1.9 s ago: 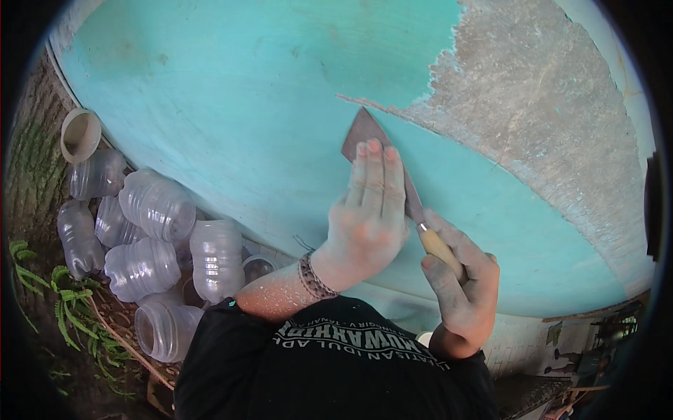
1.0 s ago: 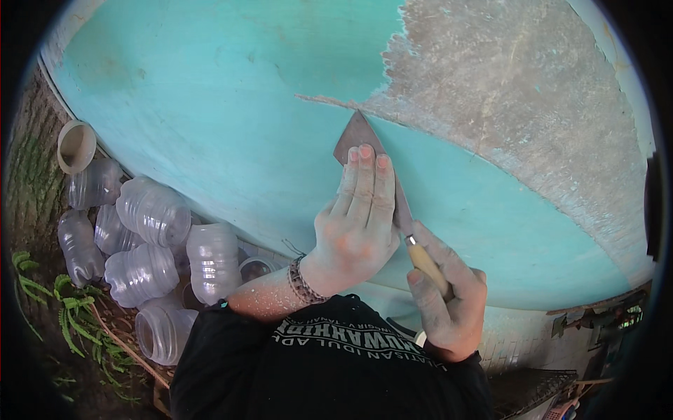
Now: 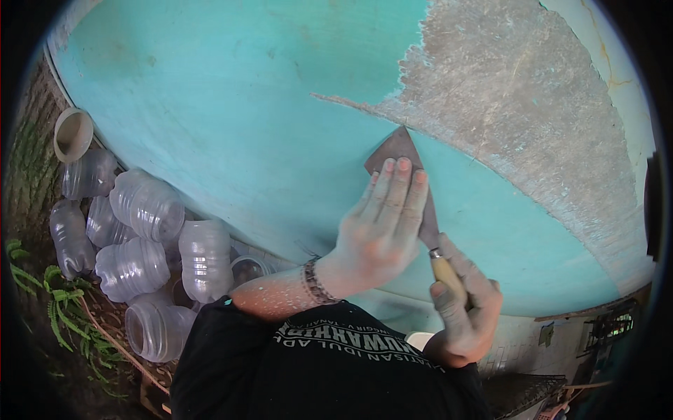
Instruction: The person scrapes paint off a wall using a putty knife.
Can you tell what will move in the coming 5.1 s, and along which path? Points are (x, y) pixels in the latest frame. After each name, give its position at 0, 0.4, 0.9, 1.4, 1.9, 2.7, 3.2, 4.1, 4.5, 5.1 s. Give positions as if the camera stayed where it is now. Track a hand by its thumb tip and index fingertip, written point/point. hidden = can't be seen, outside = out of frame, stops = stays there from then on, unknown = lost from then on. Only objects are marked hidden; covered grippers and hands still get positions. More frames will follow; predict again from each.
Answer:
putty knife with wooden handle: (423, 210) (387, 192) (367, 185) (343, 176) (354, 187) (337, 180) (344, 185) (338, 171) (324, 164) (324, 164)
left hand: (403, 216)/(416, 170) (373, 201)/(383, 156) (337, 187)/(347, 146) (333, 185)/(337, 144) (332, 188)/(337, 146) (319, 185)/(323, 136) (324, 187)/(329, 141) (325, 169)/(314, 122) (324, 169)/(310, 122) (314, 164)/(307, 118)
right hand: (443, 283)/(451, 243) (411, 270)/(418, 224) (376, 253)/(373, 195) (363, 249)/(361, 195) (359, 253)/(360, 199) (355, 252)/(356, 201) (354, 247)/(357, 195) (350, 220)/(343, 172) (352, 215)/(337, 175) (348, 209)/(334, 171)

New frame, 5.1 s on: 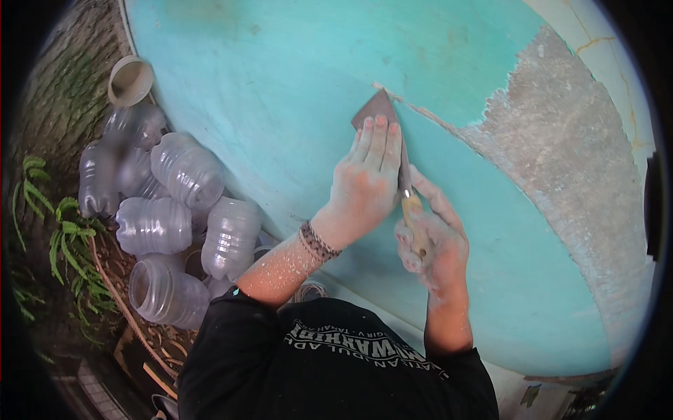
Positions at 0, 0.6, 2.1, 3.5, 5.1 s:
putty knife with wooden handle: (401, 168) (405, 183) (463, 214) (430, 191) (444, 202)
left hand: (387, 167)/(396, 124) (370, 157)/(387, 121) (385, 254)/(379, 247) (442, 156)/(433, 193) (464, 152)/(452, 188)
right hand: (416, 211)/(406, 176) (415, 234)/(418, 199) (446, 234)/(438, 220) (423, 192)/(413, 183) (445, 190)/(436, 178)

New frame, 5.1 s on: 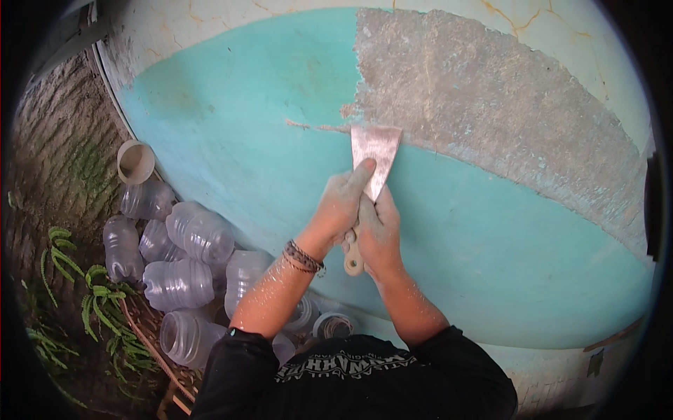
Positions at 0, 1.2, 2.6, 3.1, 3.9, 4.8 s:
putty knife with wooden handle: (369, 191) (352, 182) (362, 167) (369, 148) (377, 158) (380, 142)
left hand: (367, 144)/(378, 178) (349, 153)/(362, 178) (365, 121)/(371, 157) (370, 114)/(375, 154) (379, 120)/(389, 149) (379, 102)/(392, 126)
right hand: (363, 180)/(354, 174) (346, 187)/(340, 183) (350, 158)/(355, 136) (355, 149)/(360, 129) (362, 156)/(363, 140) (365, 142)/(368, 126)

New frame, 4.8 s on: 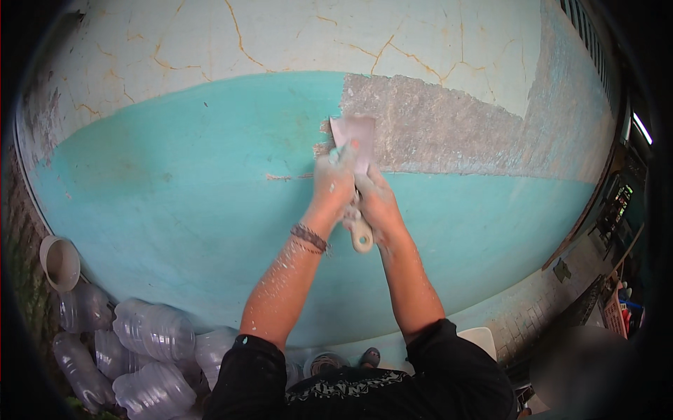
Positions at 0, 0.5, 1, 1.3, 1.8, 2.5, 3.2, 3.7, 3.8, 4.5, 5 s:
putty knife with wooden handle: (359, 175) (353, 170) (354, 174) (355, 163) (357, 148) (366, 136) (349, 143) (338, 181) (336, 209) (348, 202) (349, 181)
left hand: (354, 145)/(360, 162) (349, 135)/(354, 161) (354, 124)/(352, 150) (353, 117)/(352, 140) (358, 109)/(356, 136) (364, 100)/(361, 127) (347, 115)/(346, 142) (332, 159)/(337, 191) (334, 163)/(335, 196) (346, 162)/(348, 185) (345, 156)/(353, 182)
right hand: (351, 178)/(344, 166) (345, 166)/(337, 153) (344, 157)/(339, 149) (345, 148)/(340, 140) (349, 148)/(346, 139) (359, 136)/(355, 128) (344, 149)/(336, 136) (333, 190)/(326, 173) (330, 193)/(324, 176) (341, 189)/(334, 175) (344, 185)/(337, 171)

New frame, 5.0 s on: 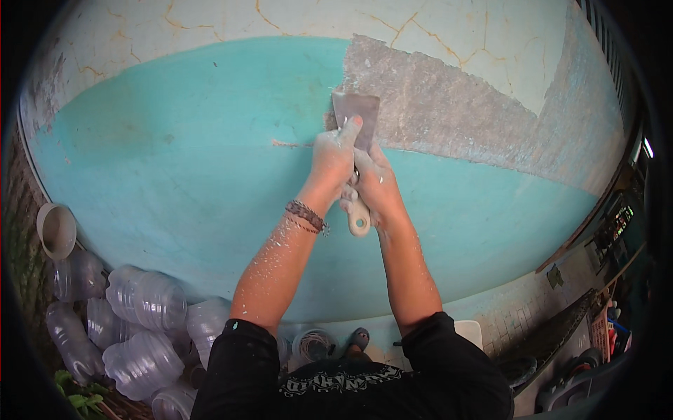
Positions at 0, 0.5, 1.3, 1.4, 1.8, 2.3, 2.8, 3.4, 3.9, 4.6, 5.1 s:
putty knife with wooden handle: (357, 154) (377, 153) (371, 134) (375, 131) (339, 255) (429, 203) (400, 265) (411, 238) (500, 206) (483, 162) (403, 248)
left hand: (356, 128)/(361, 156) (374, 123)/(373, 142) (374, 104)/(371, 132) (381, 94)/(376, 126) (318, 262)/(313, 263) (291, 247)/(287, 242) (322, 123)/(315, 89) (370, 108)/(364, 66) (430, 111)/(442, 77) (359, 307)/(353, 289) (503, 284)/(496, 273)
right hand: (352, 157)/(346, 142) (368, 145)/(363, 128) (364, 135)/(358, 121) (371, 129)/(361, 117) (335, 261)/(339, 257) (412, 220)/(400, 222) (396, 262)/(401, 283) (416, 257)/(411, 243) (496, 229)/(506, 213) (490, 184)/(491, 169) (421, 242)/(413, 240)

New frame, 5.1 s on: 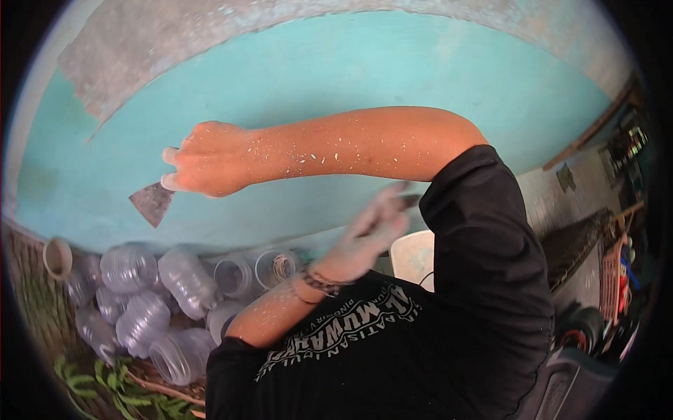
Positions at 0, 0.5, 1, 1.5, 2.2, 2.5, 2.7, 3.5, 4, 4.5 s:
putty knife with wooden handle: (161, 195) (166, 232) (160, 239) hidden hidden hidden hidden (330, 66) outside outside
left hand: (386, 218)/(387, 194) (320, 234)/(384, 199) (354, 223)/(384, 229) (356, 307)/(330, 310) (380, 339)/(375, 350) (383, 353)/(385, 364) (383, 357)/(390, 367) (308, 219)/(309, 205) (386, 12)/outside outside
right hand: (201, 174)/(193, 174) (193, 212)/(188, 212) (180, 214)/(177, 216) (159, 224)/(154, 225) (126, 247)/(122, 248) (132, 247)/(129, 248) (138, 245)/(135, 245) (344, 109)/(348, 74) (412, 31)/(424, 5) outside

